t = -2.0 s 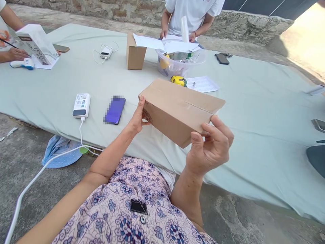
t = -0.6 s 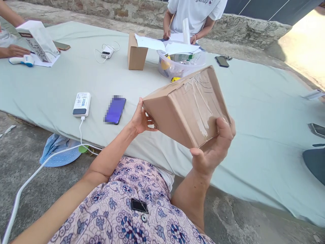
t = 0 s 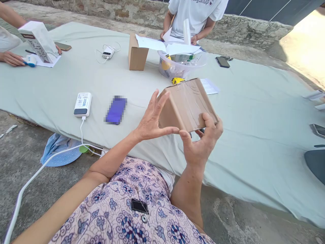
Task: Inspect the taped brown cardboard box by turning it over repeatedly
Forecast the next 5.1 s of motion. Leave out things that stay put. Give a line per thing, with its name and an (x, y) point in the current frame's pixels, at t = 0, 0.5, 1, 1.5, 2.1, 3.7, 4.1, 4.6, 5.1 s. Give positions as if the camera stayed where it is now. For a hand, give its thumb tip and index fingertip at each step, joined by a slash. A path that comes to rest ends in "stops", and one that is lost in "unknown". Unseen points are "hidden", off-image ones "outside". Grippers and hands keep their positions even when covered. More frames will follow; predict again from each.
taped brown cardboard box: (186, 107) (186, 105) (187, 108) (189, 111) (196, 122) (169, 110) (180, 114) (190, 109) (196, 105)
left hand: (180, 132)/(170, 90) (180, 133)/(178, 101) (174, 117)/(174, 106) (183, 136)/(170, 106) (174, 147)/(183, 121) (127, 97)/(136, 104) unknown
right hand: (180, 129)/(202, 114) (189, 127)/(196, 118) (198, 129)/(193, 125) (190, 133)/(194, 126) (222, 139)/(245, 128) (170, 142)/(209, 115) (186, 144)/(216, 115) (217, 134)/(220, 121) (190, 129)/(217, 123)

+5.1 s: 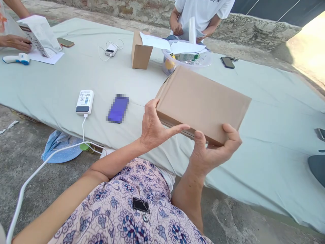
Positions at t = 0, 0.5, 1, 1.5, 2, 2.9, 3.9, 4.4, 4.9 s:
taped brown cardboard box: (202, 106) (197, 108) (195, 116) (186, 115) (190, 120) (184, 116) (175, 116) (174, 112) (172, 111)
left hand: (191, 130)/(160, 96) (178, 115)/(159, 93) (158, 98)/(157, 94) (149, 95)/(148, 99) (163, 101)/(162, 97) (184, 121)/(161, 97) (151, 103)/(151, 101) (148, 103)/(146, 106) (159, 112)/(150, 99)
right hand: (195, 129)/(222, 124) (217, 135)/(242, 125) (217, 136)/(241, 119) (183, 145)/(220, 120) (214, 135)/(225, 123) (198, 129)/(209, 124) (193, 127)/(198, 119) (194, 128)/(193, 120) (192, 124)/(190, 117)

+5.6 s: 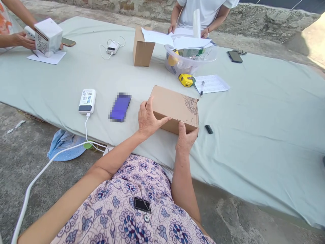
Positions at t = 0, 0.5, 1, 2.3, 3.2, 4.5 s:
taped brown cardboard box: (175, 109) (181, 112) (190, 111) (181, 113) (183, 117) (182, 106)
left hand: (170, 118)/(152, 97) (169, 105)/(154, 89) (157, 97)/(153, 94) (181, 123)/(162, 100) (158, 101)/(158, 101) (154, 106)/(154, 98)
right hand: (180, 121)/(192, 118) (197, 125)/(203, 119) (222, 132)/(233, 121) (184, 123)/(207, 122) (214, 129)/(216, 125) (198, 128)/(202, 125)

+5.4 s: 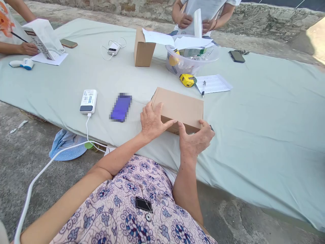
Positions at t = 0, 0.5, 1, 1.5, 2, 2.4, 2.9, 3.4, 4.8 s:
taped brown cardboard box: (178, 110) (177, 110) (175, 107) (175, 108) (176, 116) (177, 114) (177, 115) (178, 117) (192, 117)
left hand: (176, 121)/(161, 104) (164, 112)/(157, 100) (149, 111)/(149, 108) (147, 113)/(149, 111) (156, 108)/(150, 106) (164, 113)/(154, 97) (175, 122)/(159, 101) (166, 112)/(158, 102) (178, 123)/(179, 105)
right hand: (178, 121)/(198, 120) (194, 124)/(201, 121) (186, 129)/(186, 127) (185, 128)/(183, 129) (202, 125)/(199, 127) (189, 123)/(206, 118) (183, 123)/(204, 118) (212, 128)/(212, 122) (199, 131)/(224, 121)

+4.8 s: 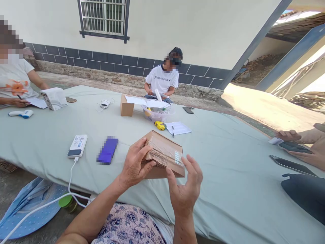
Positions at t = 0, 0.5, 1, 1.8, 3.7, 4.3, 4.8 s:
taped brown cardboard box: (161, 156) (158, 157) (149, 155) (158, 159) (152, 160) (162, 157) (165, 157)
left hand: (153, 162)/(151, 147) (147, 156)/(143, 145) (128, 140)/(126, 138) (137, 144)/(131, 134) (131, 140)/(131, 135) (154, 174)/(146, 139) (156, 175)/(147, 139)
right hand: (169, 167)/(181, 158) (176, 168)/(181, 160) (167, 169)/(169, 160) (197, 175)/(179, 165) (163, 178)/(175, 157) (183, 167)/(185, 156) (179, 167)/(193, 158)

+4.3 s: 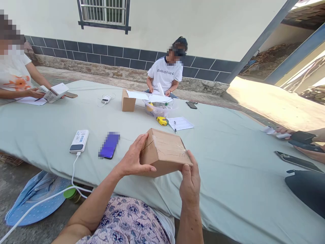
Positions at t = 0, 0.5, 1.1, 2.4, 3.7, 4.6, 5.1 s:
taped brown cardboard box: (164, 152) (167, 153) (169, 156) (150, 148) (152, 139) (161, 145) (156, 148)
left hand: (156, 169)/(148, 134) (158, 170)/(148, 134) (161, 177)/(156, 141) (128, 135)/(132, 135) (131, 136)/(135, 138) (149, 149)/(141, 130) (147, 145)/(146, 136)
right hand: (185, 162)/(187, 151) (181, 162)/(196, 154) (185, 169)/(206, 158) (178, 164)/(175, 157) (157, 166)/(179, 149) (154, 163)/(166, 148) (152, 149)/(169, 131)

